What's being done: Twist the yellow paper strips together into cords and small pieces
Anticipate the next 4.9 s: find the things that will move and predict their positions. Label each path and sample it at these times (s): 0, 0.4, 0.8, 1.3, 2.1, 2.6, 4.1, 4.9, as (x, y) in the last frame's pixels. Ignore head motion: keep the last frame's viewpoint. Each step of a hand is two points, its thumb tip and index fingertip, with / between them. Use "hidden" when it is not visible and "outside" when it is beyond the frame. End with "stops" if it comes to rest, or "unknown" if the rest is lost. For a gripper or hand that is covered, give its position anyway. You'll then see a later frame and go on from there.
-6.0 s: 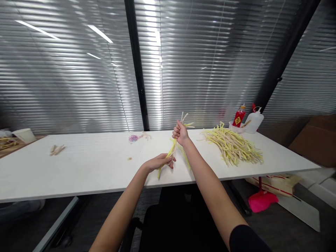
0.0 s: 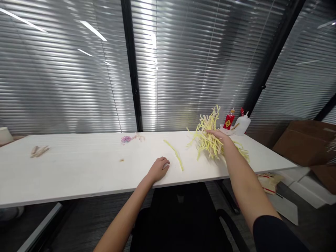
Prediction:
large bundle of yellow paper strips: (212, 139) (212, 148) (214, 146) (208, 145) (205, 140) (205, 144) (214, 148) (214, 148)
left hand: (168, 165)/(170, 164) (168, 166)/(170, 164) (168, 166)/(170, 165) (168, 166)/(170, 165) (168, 166)/(170, 164) (169, 165)/(171, 162) (169, 166)/(171, 161) (168, 164)/(169, 157)
right hand: (205, 130)/(208, 132) (196, 145)/(198, 139) (200, 147)/(200, 143) (203, 137)/(202, 135) (203, 121)/(204, 120) (206, 133)/(210, 132) (196, 117)/(197, 120) (189, 150)/(189, 152)

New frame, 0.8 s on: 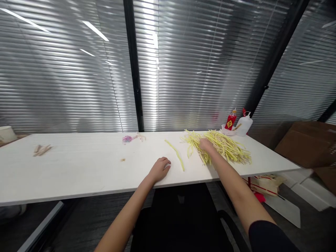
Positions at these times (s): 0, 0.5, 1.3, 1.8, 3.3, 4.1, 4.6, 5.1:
large bundle of yellow paper strips: (215, 147) (209, 145) (206, 140) (206, 145) (216, 149) stops
left hand: (169, 166)/(171, 165) (169, 166)/(171, 165) (169, 166)/(171, 164) (170, 166)/(172, 162) (170, 166)/(172, 162) (169, 164)/(170, 158) (169, 165)/(170, 158) (113, 155)/(110, 147)
right hand: (202, 147)/(201, 143) (204, 137)/(204, 135) (205, 121)/(206, 121) (207, 134)/(211, 132) (198, 117)/(198, 120) (190, 151)/(190, 152) (189, 157)/(189, 154) (199, 134)/(199, 137)

